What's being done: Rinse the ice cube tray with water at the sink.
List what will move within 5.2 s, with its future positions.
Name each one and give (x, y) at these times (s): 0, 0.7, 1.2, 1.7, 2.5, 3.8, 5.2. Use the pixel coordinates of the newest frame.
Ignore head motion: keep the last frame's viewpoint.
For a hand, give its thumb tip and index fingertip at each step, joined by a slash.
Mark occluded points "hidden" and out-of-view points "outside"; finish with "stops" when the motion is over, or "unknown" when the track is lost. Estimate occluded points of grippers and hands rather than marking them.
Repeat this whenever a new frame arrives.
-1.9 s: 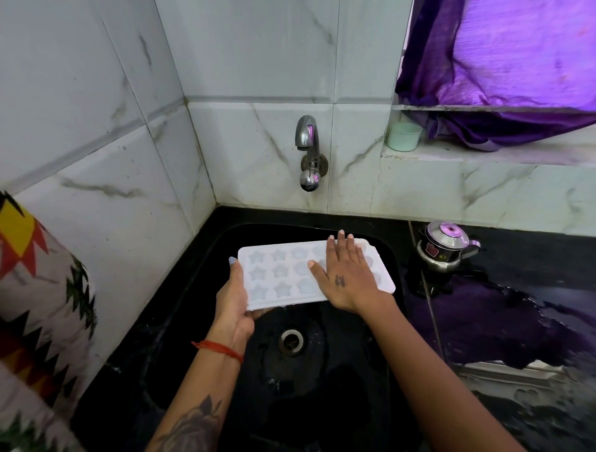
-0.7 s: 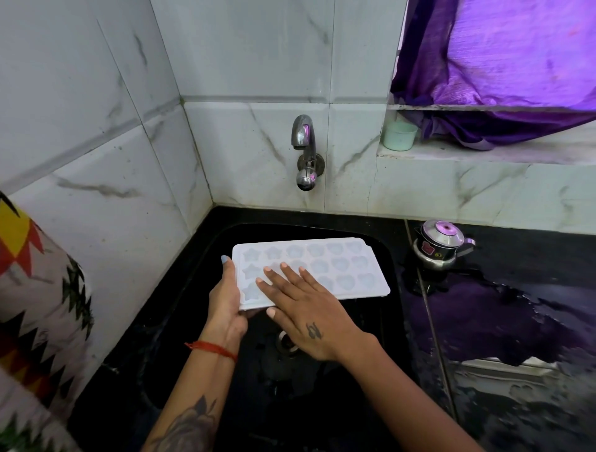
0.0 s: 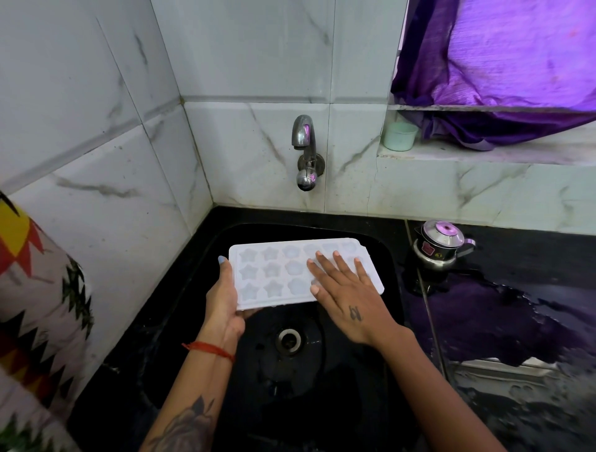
white ice cube tray: (304, 272) (303, 270) (299, 269) (302, 259) (307, 249) (305, 245) (303, 243)
left hand: (226, 253)/(252, 265) (225, 252)/(252, 264) (222, 252)/(246, 261) (240, 260)/(249, 266) (253, 282)/(257, 269) (256, 277)/(244, 255) (248, 288)/(240, 257)
right hand: (316, 286)/(309, 255) (350, 264)/(364, 237) (351, 266)/(352, 252) (355, 256)/(360, 242) (357, 240)/(364, 225) (362, 238)/(366, 217) (368, 240)/(370, 227)

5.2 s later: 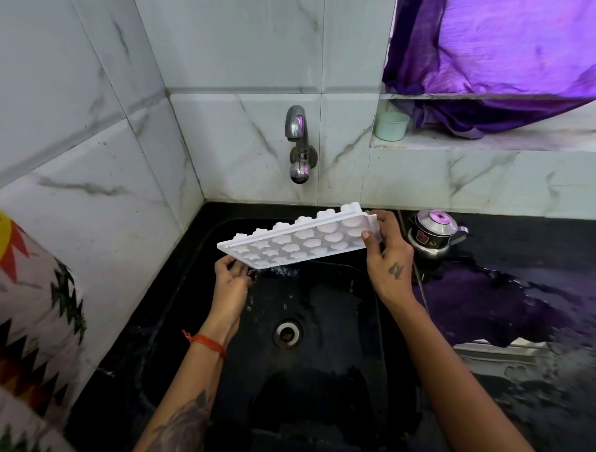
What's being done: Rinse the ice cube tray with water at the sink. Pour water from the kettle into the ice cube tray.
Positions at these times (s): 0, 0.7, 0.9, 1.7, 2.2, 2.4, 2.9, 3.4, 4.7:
white ice cube tray: (300, 237) (292, 237) (294, 241) (322, 280) (399, 294) (443, 308) (516, 350) (535, 371) (534, 375)
left hand: (245, 284)/(236, 253) (244, 277)/(236, 252) (250, 272)/(238, 248) (262, 283)/(258, 270) (335, 295)/(324, 273) (376, 305)/(365, 281) (446, 339)/(431, 316) (462, 360)/(444, 335) (446, 263)/(418, 249)
right hand: (366, 231)/(367, 218) (357, 231)/(353, 215) (355, 240)/(356, 224) (377, 272)/(381, 257) (459, 287)/(458, 272) (504, 304)/(503, 289) (586, 352)/(580, 335) outside (519, 267)/(528, 254)

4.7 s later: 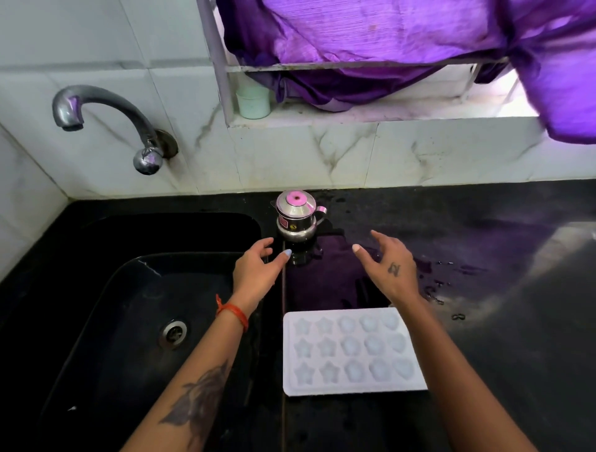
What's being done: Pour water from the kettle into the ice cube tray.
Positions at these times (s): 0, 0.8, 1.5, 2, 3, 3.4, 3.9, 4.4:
small steel lidded kettle: (297, 216) (296, 213) (298, 215) (314, 259) (358, 326) (357, 327) (356, 323) (355, 318)
left hand: (288, 249)/(270, 235) (303, 231)/(280, 208) (307, 234)/(288, 212) (329, 279)/(301, 247) (375, 343)/(337, 322) (372, 342)/(353, 335) (367, 336)/(353, 328) (369, 332)/(349, 323)
right hand: (355, 245)/(372, 230) (313, 208)/(315, 219) (314, 209)/(321, 224) (336, 247)/(343, 265) (371, 321)/(398, 324) (362, 318)/(396, 323) (352, 312)/(388, 313) (364, 311)/(390, 313)

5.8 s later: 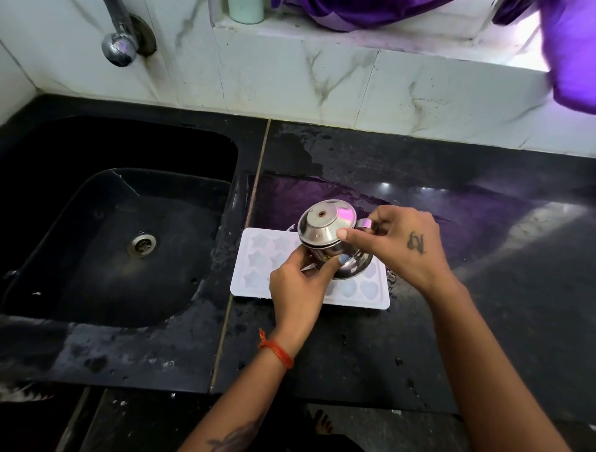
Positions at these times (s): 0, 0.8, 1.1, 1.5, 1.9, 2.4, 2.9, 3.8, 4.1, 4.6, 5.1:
small steel lidded kettle: (333, 237) (355, 245) (357, 245) (359, 241) (377, 245) (382, 247) (386, 246) (408, 250) (410, 251) (422, 248) (432, 254)
left hand: (343, 253)/(326, 248) (362, 262)/(349, 256) (364, 262)/(353, 259) (369, 259)/(352, 249) (386, 264)/(368, 253) (392, 266)/(378, 262) (393, 263)/(379, 259) (414, 268)/(401, 262) (425, 269)/(402, 261) (429, 264)/(407, 256) (445, 270)/(424, 266)
right hand: (336, 225)/(366, 238) (352, 230)/(387, 242) (351, 230)/(389, 240) (369, 230)/(393, 246) (385, 231)/(408, 248) (380, 231)/(413, 243) (392, 231)/(418, 246) (408, 231)/(436, 242) (409, 232)/(436, 241) (436, 236)/(452, 250) (438, 237)/(461, 250)

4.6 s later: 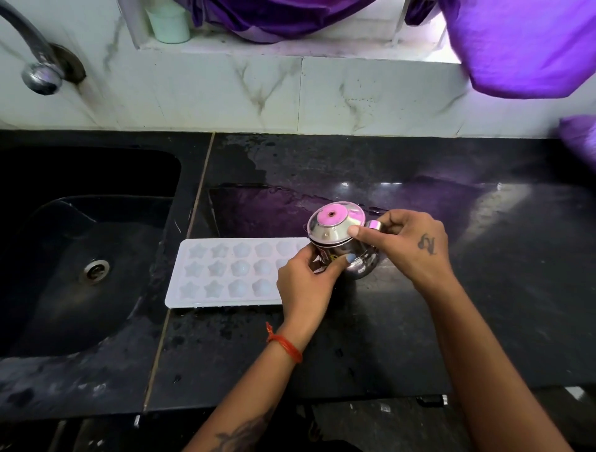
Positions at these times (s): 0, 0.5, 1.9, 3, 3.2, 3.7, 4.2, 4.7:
small steel lidded kettle: (342, 238) (353, 243) (309, 239) (228, 251) (228, 252) (242, 249) (256, 252) (262, 252)
left hand: (352, 252)/(335, 248) (367, 256)/(353, 255) (321, 255)/(306, 250) (238, 269)/(237, 263) (242, 269)/(237, 263) (259, 263)/(246, 259) (272, 267)/(263, 265) (275, 265)/(263, 262)
right hand: (347, 224)/(367, 236) (351, 225)/(377, 235) (315, 225)/(335, 235) (203, 237)/(238, 236) (209, 239)/(243, 238) (237, 232)/(263, 239) (240, 236)/(269, 238) (252, 235)/(281, 239)

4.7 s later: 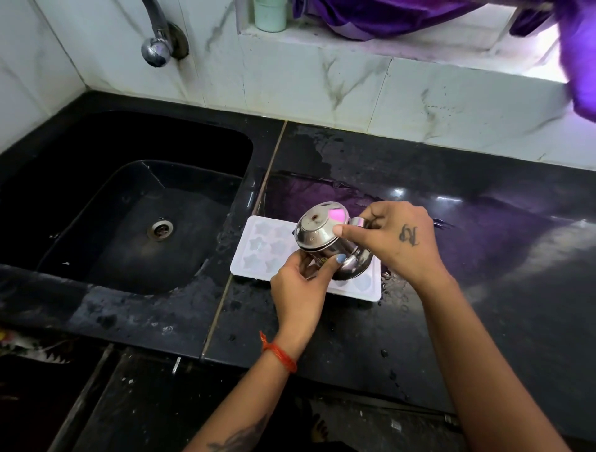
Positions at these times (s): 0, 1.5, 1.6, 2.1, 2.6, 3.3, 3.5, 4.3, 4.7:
small steel lidded kettle: (332, 240) (355, 245) (359, 245) (378, 250) (379, 249) (393, 254) (397, 256) (402, 258) (418, 265)
left hand: (341, 255)/(327, 250) (366, 260)/(348, 254) (371, 259)/(352, 255) (394, 267)/(377, 264) (394, 266)/(378, 265) (402, 270)/(385, 267) (408, 274)/(396, 270) (415, 273)/(395, 269) (428, 283)/(413, 278)
right hand: (330, 222)/(354, 231) (362, 232)/(382, 243) (366, 233)/(386, 243) (376, 232)/(400, 244) (376, 231)/(399, 243) (400, 237)/(420, 250) (398, 238)/(425, 253) (411, 244)/(430, 256) (423, 248)/(443, 261)

